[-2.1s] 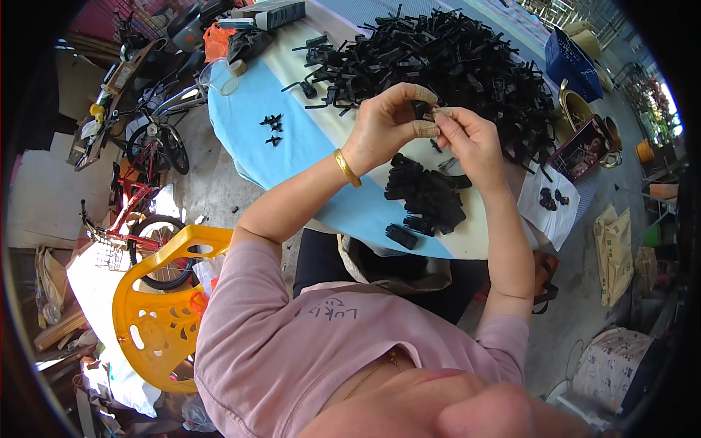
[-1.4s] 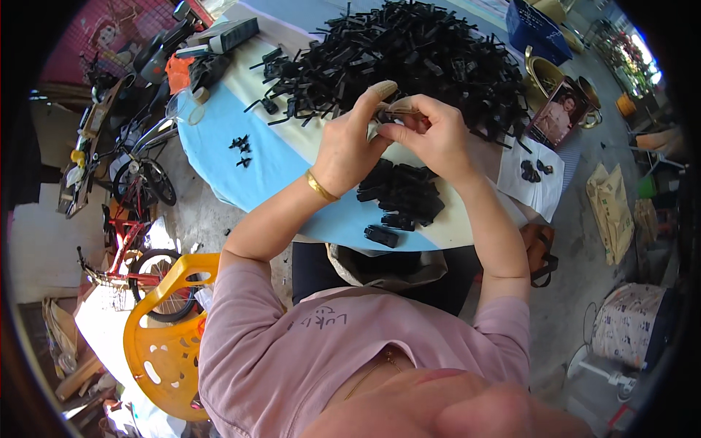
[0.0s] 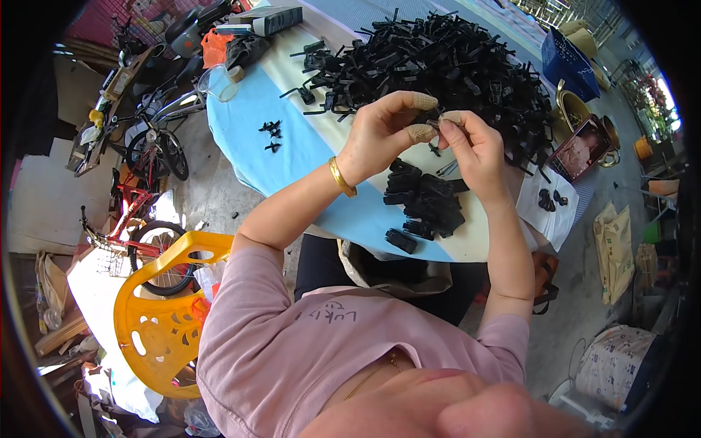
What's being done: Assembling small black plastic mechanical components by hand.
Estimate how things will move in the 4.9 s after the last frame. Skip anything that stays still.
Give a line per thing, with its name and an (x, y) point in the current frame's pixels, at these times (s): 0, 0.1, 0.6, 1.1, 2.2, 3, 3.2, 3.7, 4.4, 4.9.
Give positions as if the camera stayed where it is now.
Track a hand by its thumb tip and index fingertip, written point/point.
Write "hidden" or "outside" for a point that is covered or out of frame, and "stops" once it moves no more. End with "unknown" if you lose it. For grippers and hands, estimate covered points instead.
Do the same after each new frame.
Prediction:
black plastic component: hidden hidden hidden hidden (423, 115) (424, 121) (437, 143) (437, 147) (429, 117) (427, 123)
small thin metal tool: (436, 123) (436, 123) (454, 118) (470, 120) (433, 122) (446, 120) (457, 124) (454, 135) (440, 124) (434, 128)
left hand: (430, 132)/(430, 103) (428, 132)/(430, 105) (437, 146)/(436, 118) (439, 163)/(450, 127) (432, 133)/(430, 99) (433, 138)/(425, 96) (430, 162)/(438, 101) (432, 153)/(431, 141) (430, 129)/(424, 115) (429, 134)/(428, 117)
right hand: (444, 125)/(439, 125) (443, 125)/(438, 127) (471, 112)/(464, 112) (463, 119)/(470, 117) (446, 122)/(433, 120) (433, 131)/(435, 123) (443, 135)/(445, 121) (444, 149)/(438, 135) (449, 126)/(444, 123) (441, 131)/(436, 133)

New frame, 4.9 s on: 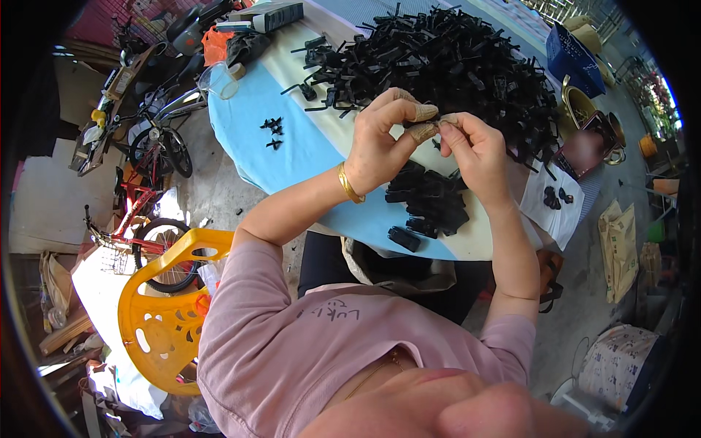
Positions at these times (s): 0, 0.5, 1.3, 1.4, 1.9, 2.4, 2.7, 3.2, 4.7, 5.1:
black plastic component: (429, 118) (437, 180) hidden hidden hidden hidden hidden hidden hidden hidden
black plastic component: hidden hidden (438, 132) (434, 134) (436, 118) (435, 110) (433, 115) (433, 124) (433, 184) hidden
black plastic component: hidden hidden hidden hidden hidden hidden hidden hidden (436, 125) (436, 100)
small thin metal tool: (437, 124) (454, 114) (448, 127) (446, 127) (439, 113) (446, 119) (451, 123) (459, 131) hidden (457, 117)
left hand: (432, 130)/(430, 113) (442, 201)/(455, 175) (427, 141)/(431, 126) (425, 139)/(428, 127) (427, 118)/(432, 96) (431, 123)/(430, 105) (429, 124)/(429, 104) (427, 116)/(442, 97) (432, 211)/(453, 180) (430, 135)/(422, 75)
right hand: (444, 127)/(439, 129) (462, 128)/(458, 107) (449, 136)/(443, 119) (448, 138)/(442, 118) (445, 119)/(440, 121) (440, 122)/(434, 129) (438, 124)/(432, 130) (445, 130)/(451, 122) (456, 141)/(452, 130) (454, 128)/(454, 117)

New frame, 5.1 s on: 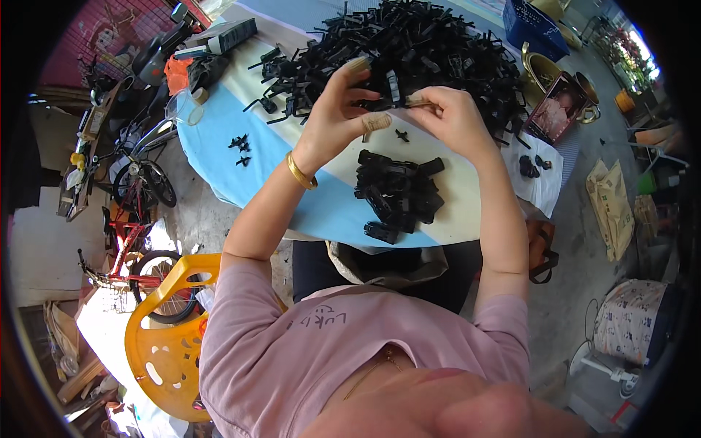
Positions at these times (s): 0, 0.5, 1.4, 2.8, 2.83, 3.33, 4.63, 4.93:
black plastic component: (393, 90) (367, 100) (381, 112) (387, 102) (387, 103) (389, 110) hidden hidden
black plastic component: hidden hidden hidden hidden hidden hidden (368, 104) (387, 104)
small thin metal tool: (417, 103) (398, 99) hidden hidden hidden (397, 113) hidden (403, 106)
left hand: (390, 126)/(374, 68) (385, 112)/(379, 78) (385, 119)/(385, 100) (387, 116)/(380, 102) (388, 116)/(383, 98) (388, 122)/(383, 100) (379, 112)/(380, 85) (401, 132)/(389, 80)
right hand: (416, 115)/(415, 104) (410, 103)/(400, 99) (397, 116)/(391, 120) (405, 110)/(402, 111) (403, 110)/(401, 112) (401, 114)/(396, 120) (387, 135)/(388, 127) (389, 113)/(393, 107)

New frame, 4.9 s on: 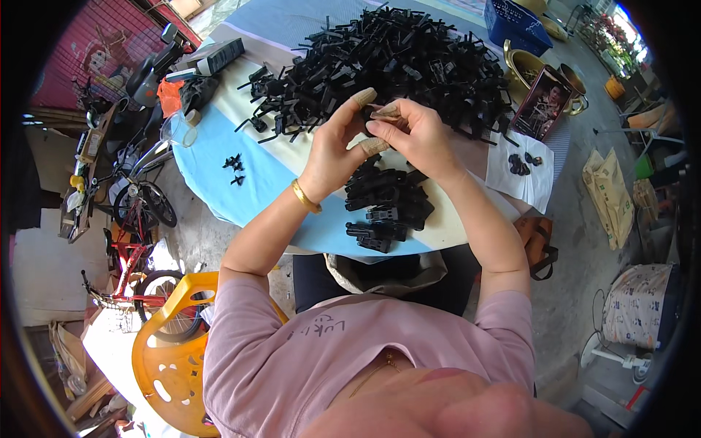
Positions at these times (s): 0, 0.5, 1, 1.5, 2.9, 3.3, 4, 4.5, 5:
black plastic component: hidden hidden hidden hidden hidden (390, 124) (353, 123) (359, 113) (357, 115)
small thin metal tool: (384, 117) (390, 121) (396, 125) (402, 129) (399, 108) hidden hidden hidden hidden
left hand: (384, 143)/(369, 93) (371, 128)/(363, 103) (369, 133)/(363, 118) (345, 107)/(360, 94) (384, 143)/(372, 114) (385, 154)/(385, 134) (344, 120)/(359, 103) (364, 130)/(363, 95) (366, 128)/(360, 103)
right hand: (372, 125)/(376, 118) (381, 119)/(373, 123) (379, 124)/(374, 134) (384, 141)/(389, 131) (399, 105)/(396, 103) (387, 130)/(398, 119) (379, 137)/(381, 134) (378, 121)/(369, 118) (377, 122)/(367, 123)

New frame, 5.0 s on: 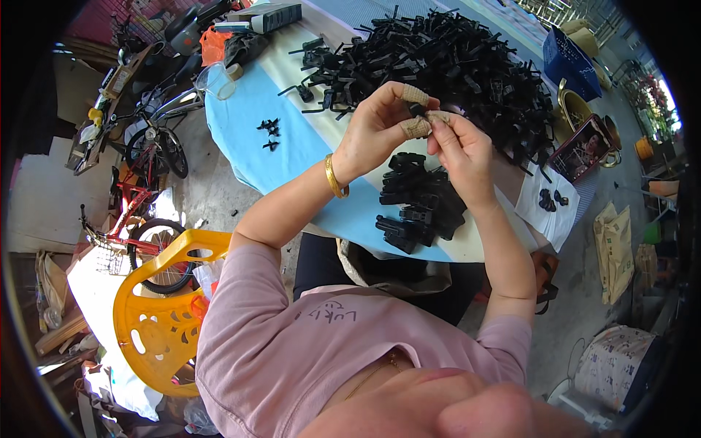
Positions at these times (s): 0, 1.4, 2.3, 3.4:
black plastic component: (417, 111) (425, 124) hidden hidden
left hand: (424, 126)/(424, 100) (424, 142)/(428, 99) (397, 123)/(434, 113) (418, 120)/(421, 100)
right hand: (436, 123)/(424, 121) (419, 133)/(431, 117) (460, 109)/(450, 100) (434, 121)/(430, 115)

